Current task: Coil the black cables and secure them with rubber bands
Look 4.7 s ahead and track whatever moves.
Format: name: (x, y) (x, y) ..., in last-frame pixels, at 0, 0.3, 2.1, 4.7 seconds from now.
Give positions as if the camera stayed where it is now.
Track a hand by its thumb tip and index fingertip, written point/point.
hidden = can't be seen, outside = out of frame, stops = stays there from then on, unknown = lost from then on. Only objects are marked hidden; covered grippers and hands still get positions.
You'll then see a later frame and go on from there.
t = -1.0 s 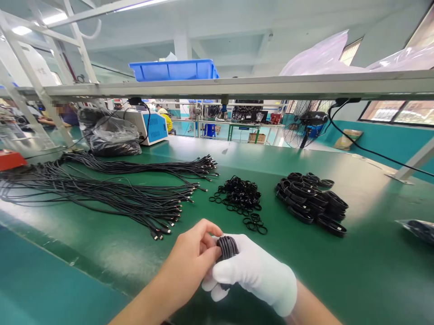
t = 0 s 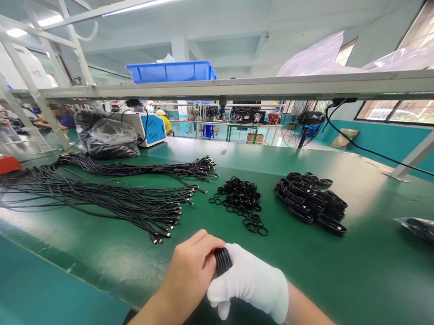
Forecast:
black USB cable: (222, 262) (223, 257) (223, 267) (233, 246)
black rubber band: hidden hidden (243, 223) (233, 266)
left hand: (205, 254)/(225, 252) (208, 246)/(224, 240) (243, 223)/(240, 219) (223, 269)/(229, 287)
right hand: (208, 301)/(214, 293) (210, 285)/(210, 282) (223, 306)/(202, 275) (232, 274)/(222, 242)

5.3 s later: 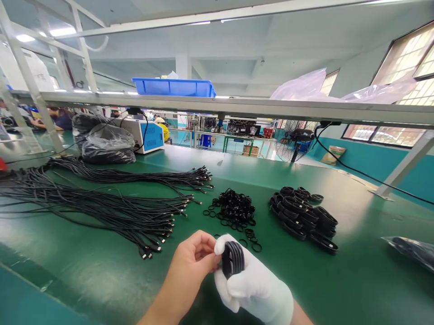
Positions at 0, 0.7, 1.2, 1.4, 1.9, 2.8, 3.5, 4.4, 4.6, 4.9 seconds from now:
black USB cable: (233, 259) (218, 250) (216, 254) (216, 253) (211, 261) (213, 251) (220, 246) (324, 223) (319, 225) (322, 227)
left hand: (225, 254)/(220, 253) (217, 235)/(216, 232) (218, 257)/(213, 263) (206, 248)/(211, 251) (199, 251)/(212, 249) (209, 248)/(213, 233) (202, 233)/(205, 227) (206, 240)/(206, 239) (206, 239)/(206, 240) (208, 241)/(209, 242)
right hand: (230, 290)/(218, 254) (210, 262)/(206, 242) (207, 280)/(206, 258) (209, 283)/(204, 251) (205, 295)/(197, 256) (206, 270)/(206, 244) (230, 244)/(211, 242) (320, 221)/(323, 218) (315, 223)/(317, 219) (332, 205)/(330, 199)

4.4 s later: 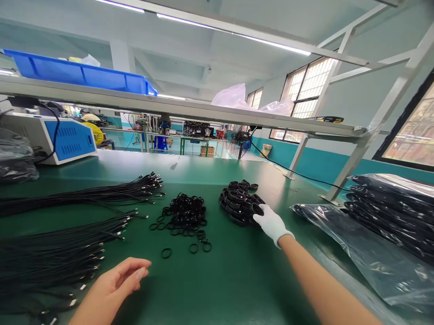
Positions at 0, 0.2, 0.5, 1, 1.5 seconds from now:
left hand: (146, 268)/(149, 266) (145, 268)/(149, 267) (150, 269)/(153, 268) (100, 276)/(104, 283) (27, 255)/(22, 246)
right hand: (255, 210)/(257, 206) (252, 212)/(253, 209) (259, 196)/(258, 191) (145, 291)/(147, 271) (143, 300)/(138, 286)

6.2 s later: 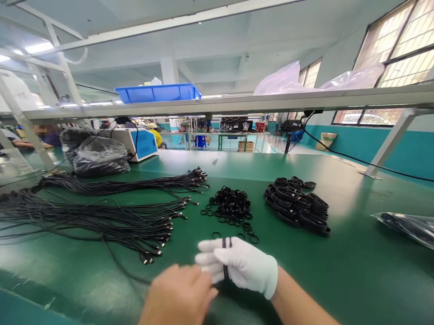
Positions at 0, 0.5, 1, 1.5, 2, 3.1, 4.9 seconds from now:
black USB cable: (224, 259) (229, 255) (217, 278) (217, 274) (214, 276) (218, 277) (211, 295)
right hand: (223, 253)/(208, 251) (237, 236)/(226, 236) (207, 279)/(193, 283) (220, 256)/(207, 255) (199, 267)/(194, 268) (220, 291)/(205, 308) (221, 275)/(207, 251)

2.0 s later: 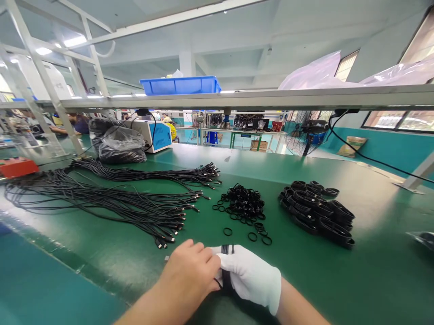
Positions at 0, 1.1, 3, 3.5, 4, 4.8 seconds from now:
black USB cable: (227, 269) (232, 270) (226, 286) (225, 264) (226, 261) (221, 262)
left hand: (214, 279)/(211, 275) (227, 262)/(223, 258) (216, 270)/(234, 275) (215, 258)/(230, 261) (221, 254)/(223, 252) (208, 258)/(221, 258)
right hand: (214, 258)/(208, 258) (234, 284)/(218, 297) (239, 269)/(222, 243) (212, 309)/(200, 260) (212, 281)/(205, 281) (210, 296)/(212, 289)

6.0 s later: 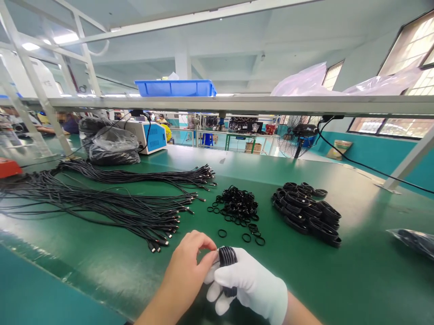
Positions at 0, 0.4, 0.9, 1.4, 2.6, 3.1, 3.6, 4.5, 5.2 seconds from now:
black USB cable: (228, 263) (230, 260) (235, 255) (252, 242) (234, 252) (233, 250) (244, 256) (240, 259) (223, 244)
black rubber band: (222, 233) (222, 233) (222, 233) hidden (225, 252) (223, 251) (235, 274) (239, 258) hidden
left hand: (212, 251)/(214, 256) (217, 250)/(223, 258) (222, 251)/(227, 251) (221, 234)/(222, 233) (218, 262)/(229, 241) (219, 259)/(221, 263) (223, 271)/(233, 292) (227, 249)/(238, 235) (228, 246)/(220, 253)
right hand: (215, 280)/(208, 276) (221, 286)/(218, 279) (224, 280)/(223, 277) (244, 231)/(237, 231) (221, 269)/(223, 233) (225, 271)/(220, 244) (238, 288)/(228, 252) (246, 273)/(213, 256) (219, 269)/(215, 242)

